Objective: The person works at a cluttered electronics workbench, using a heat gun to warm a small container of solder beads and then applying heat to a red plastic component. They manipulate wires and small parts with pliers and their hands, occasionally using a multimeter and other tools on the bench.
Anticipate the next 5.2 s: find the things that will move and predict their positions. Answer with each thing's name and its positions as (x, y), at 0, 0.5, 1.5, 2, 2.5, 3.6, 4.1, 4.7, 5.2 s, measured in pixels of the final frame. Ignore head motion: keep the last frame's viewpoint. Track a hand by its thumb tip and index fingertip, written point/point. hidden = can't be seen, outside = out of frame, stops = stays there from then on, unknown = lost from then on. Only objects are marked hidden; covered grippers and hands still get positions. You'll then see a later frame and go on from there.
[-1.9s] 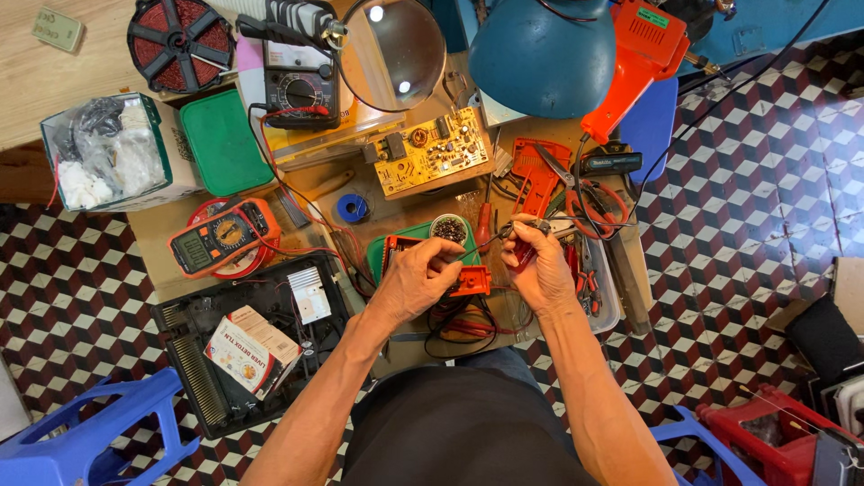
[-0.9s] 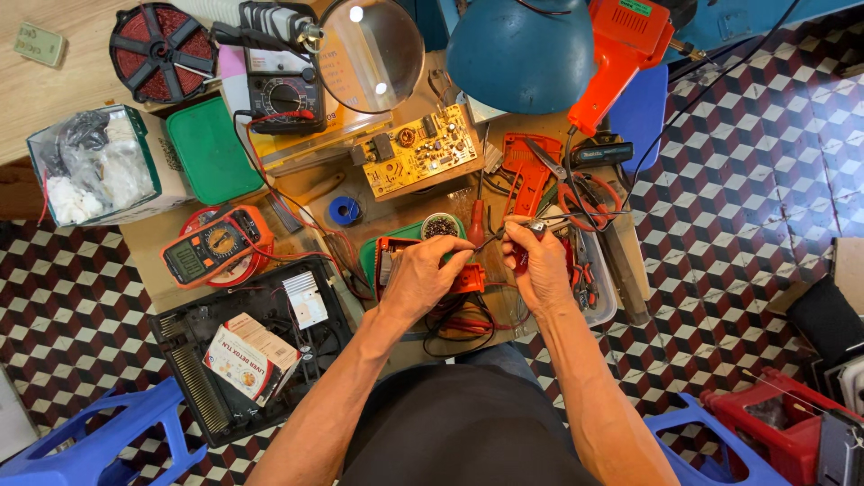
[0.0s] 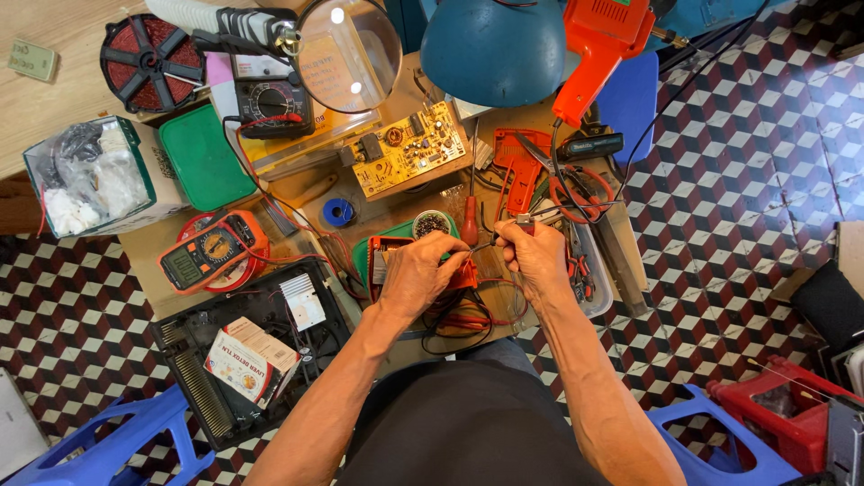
red-handled wire cutters: (524, 231) (522, 236) (531, 268) (530, 273) (563, 266) hidden hidden hidden (560, 261)
thin black wire with sleeved end: (482, 244) (478, 253) (503, 285) (502, 261) (496, 259) (444, 270) (447, 266) (443, 264) (435, 257)
left hand: (466, 256)/(465, 247) (471, 280)/(456, 271) (487, 301)/(482, 288) (498, 269)/(509, 268) (499, 263)/(504, 268) (449, 278)/(420, 264) (456, 271)/(433, 261) (446, 270)/(428, 269) (430, 271)/(425, 262)
right hand: (500, 224)/(502, 231) (499, 229)/(499, 233) (518, 233)/(519, 238) (508, 244)/(511, 251) (551, 273)/(550, 245) (499, 247)/(494, 219) (522, 244)/(521, 214) (514, 255)/(510, 235) (454, 263)/(455, 252)

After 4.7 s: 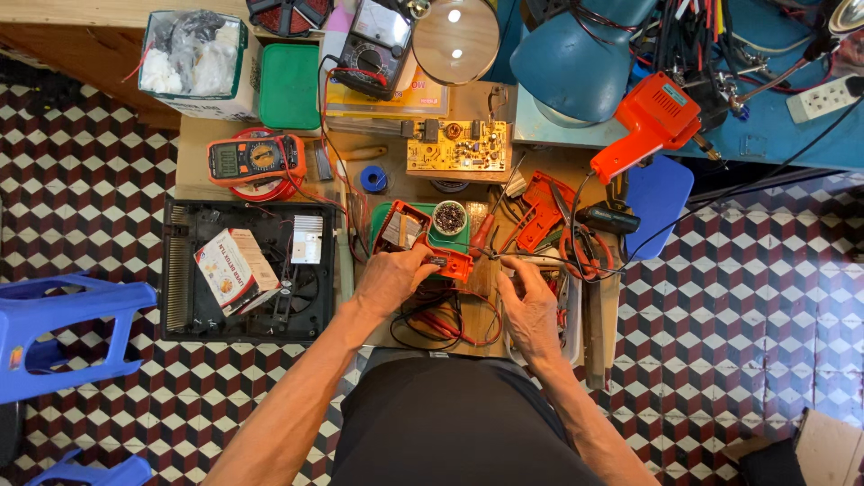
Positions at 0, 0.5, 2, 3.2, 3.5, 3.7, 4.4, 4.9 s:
orange soldering gun: (652, 121) (652, 121) (652, 121) (633, 128) (646, 143) (699, 181) (518, 295) (512, 281)
thin black wire with sleeved end: (436, 262) (433, 251) (431, 251) (414, 253) (417, 247) stops
left hand: (437, 268)/(422, 261) (424, 259)/(422, 251) (426, 267)/(422, 235) (414, 262)/(414, 249) (424, 256)/(423, 239) (428, 255)/(426, 239) (431, 242)/(427, 235) (430, 245)/(424, 238)
right hand: (499, 277)/(503, 261) (446, 262)/(451, 255) (449, 250)/(446, 252) (614, 137)/(610, 142) (628, 162)/(633, 164) (695, 232)/(675, 223) (480, 314)/(487, 310) (479, 309)/(473, 295)

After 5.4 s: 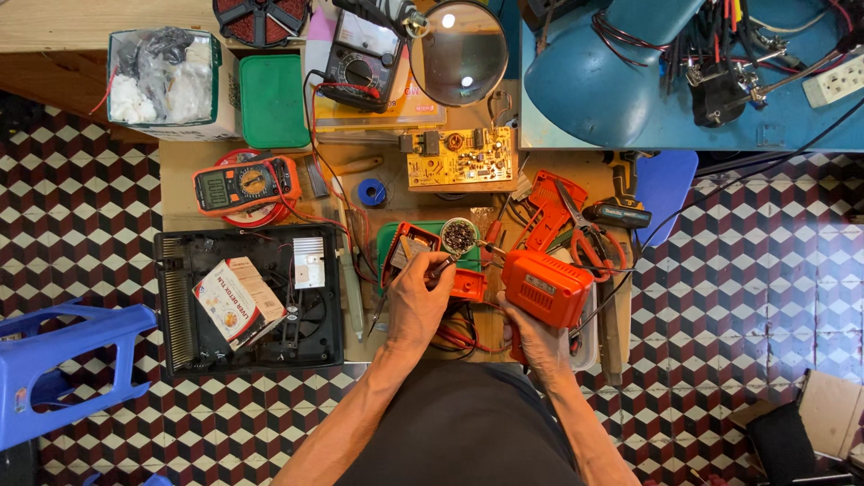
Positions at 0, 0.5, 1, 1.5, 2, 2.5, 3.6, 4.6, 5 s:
right hand: (503, 300)/(504, 296) (503, 301)/(504, 302) (501, 301)/(503, 301) (497, 301)/(500, 301) (501, 305)/(504, 303) (499, 305)/(501, 302) (500, 305)/(509, 289) (516, 334)/(500, 308) (513, 303)/(513, 306)

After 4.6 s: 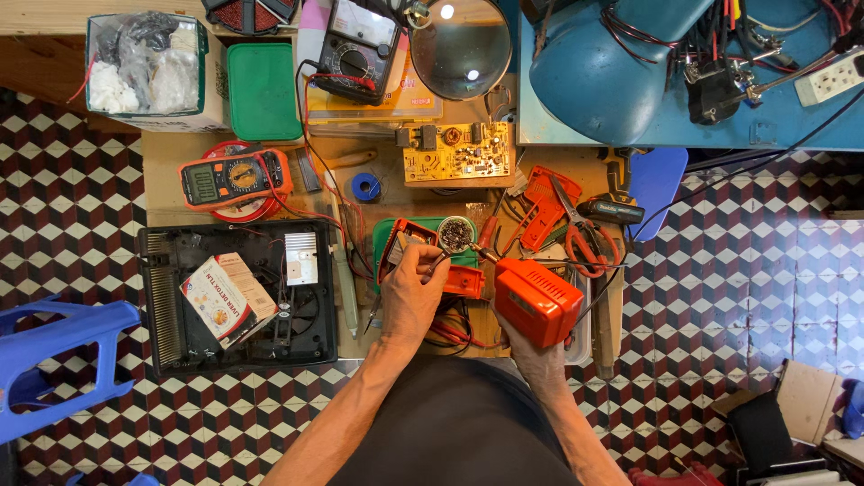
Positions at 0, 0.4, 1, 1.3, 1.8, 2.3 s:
orange soldering gun: (537, 302) (551, 293) (558, 298) (544, 294) (541, 293) (555, 317)
right hand: (507, 330)/(492, 304) (507, 300)/(507, 303) (513, 308)/(518, 307) (502, 308)/(501, 302) (500, 309)/(503, 311) (509, 328)/(510, 325)

